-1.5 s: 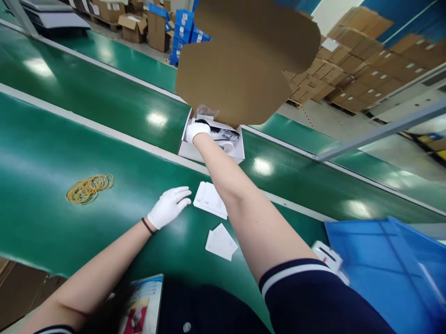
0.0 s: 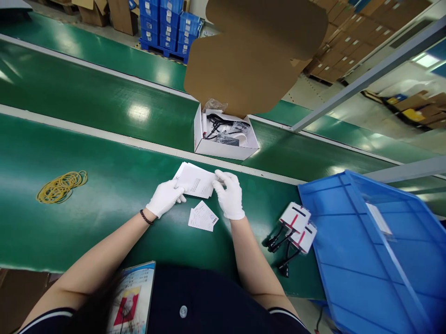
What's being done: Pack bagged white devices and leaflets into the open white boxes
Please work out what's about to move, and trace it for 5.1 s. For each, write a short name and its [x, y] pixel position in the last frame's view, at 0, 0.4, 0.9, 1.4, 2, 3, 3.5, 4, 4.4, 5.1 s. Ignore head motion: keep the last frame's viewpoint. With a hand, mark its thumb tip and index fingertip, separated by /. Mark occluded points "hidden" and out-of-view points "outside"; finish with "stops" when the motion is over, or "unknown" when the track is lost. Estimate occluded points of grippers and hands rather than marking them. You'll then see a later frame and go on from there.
bagged white device with black cables: [295, 217] [295, 217] [295, 217] [295, 217] [295, 217] [287, 200] [318, 202] [208, 174] [185, 151] [242, 186]
white folded leaflet: [196, 180] [195, 177] [211, 170] [187, 183] [172, 168] [174, 175] [175, 178] [217, 190] [194, 162] [211, 219]
small white printed card: [205, 216] [205, 216] [205, 216] [205, 216] [208, 221] [192, 207] [183, 199] [215, 207] [197, 181] hidden
left hand: [186, 187]/[187, 188] [185, 184]/[181, 179] [146, 171]/[172, 167] [176, 182]/[172, 181] [165, 172]/[167, 174] unknown
right hand: [215, 181]/[215, 174] [213, 180]/[215, 181] [236, 173]/[234, 178] [205, 191]/[210, 185] [208, 211]/[212, 214] [274, 207]/[286, 205] [293, 194]/[274, 197] [228, 196]/[227, 188] [228, 197]/[215, 196] [229, 198]/[227, 185]

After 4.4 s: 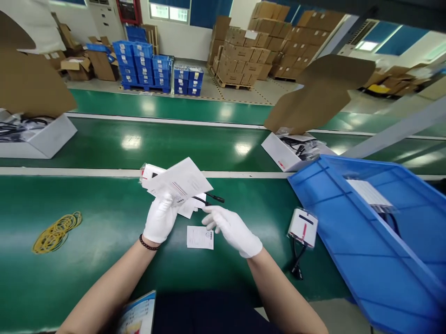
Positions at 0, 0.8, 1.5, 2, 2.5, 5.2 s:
bagged white device with black cables: [155, 177] [217, 195] [236, 188] [237, 186] [239, 185] hidden
white folded leaflet: [181, 181] [212, 233] [120, 181] [91, 178] [107, 139] hidden
left hand: [172, 193]/[178, 181] [200, 220]/[208, 212] [123, 194]/[125, 193] [82, 182]/[80, 176] [114, 134]/[110, 137] [176, 157]/[176, 150]
right hand: [212, 208]/[203, 210] [213, 210]/[211, 197] [235, 192]/[227, 190] [236, 190]/[231, 187] [239, 189]/[230, 189] [158, 146]/[159, 144]

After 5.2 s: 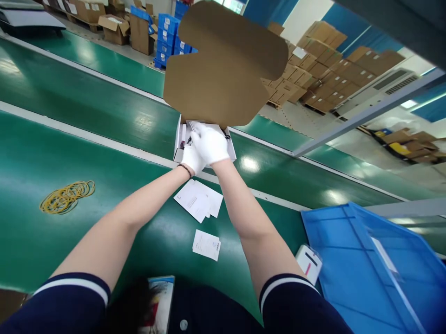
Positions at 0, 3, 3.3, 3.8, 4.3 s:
bagged white device with black cables: [308, 263] [328, 253] [310, 243] [228, 208] [234, 276]
white folded leaflet with small card: [194, 199] hidden [178, 192] [220, 226] [238, 309]
right hand: [194, 139]/[194, 136] [353, 269]/[305, 240] [325, 245]/[286, 234] [237, 231]/[236, 211] [240, 229]/[229, 213]

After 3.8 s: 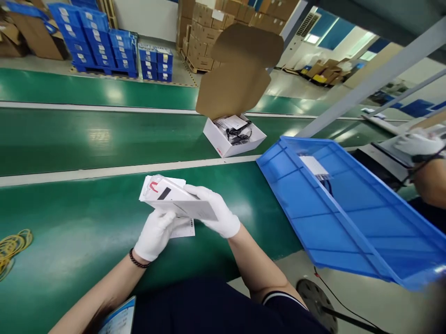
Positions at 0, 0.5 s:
bagged white device with black cables: [163, 192] [176, 249]
white folded leaflet with small card: [183, 209] [209, 272]
left hand: [172, 210]/[180, 201] [177, 241]/[182, 226]

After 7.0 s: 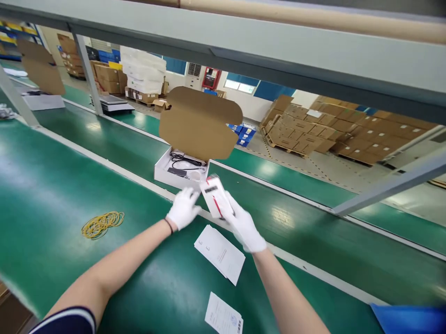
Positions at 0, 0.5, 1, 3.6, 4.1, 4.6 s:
bagged white device with black cables: [215, 198] [178, 158] [190, 164] hidden hidden hidden
left hand: [198, 209]/[199, 197] [198, 256]/[201, 248] [198, 257]/[201, 250] unknown
right hand: [222, 205]/[222, 194] [179, 158]/[181, 159] [191, 163]/[191, 162] unknown

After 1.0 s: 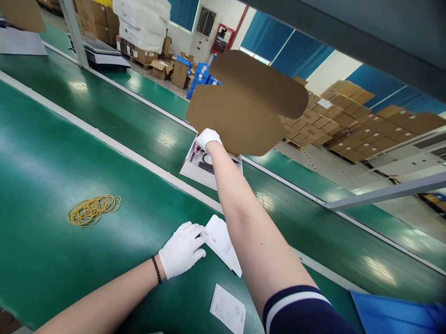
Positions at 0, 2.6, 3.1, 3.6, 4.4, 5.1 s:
bunch of bagged white devices: hidden outside outside outside [334, 314] [349, 328]

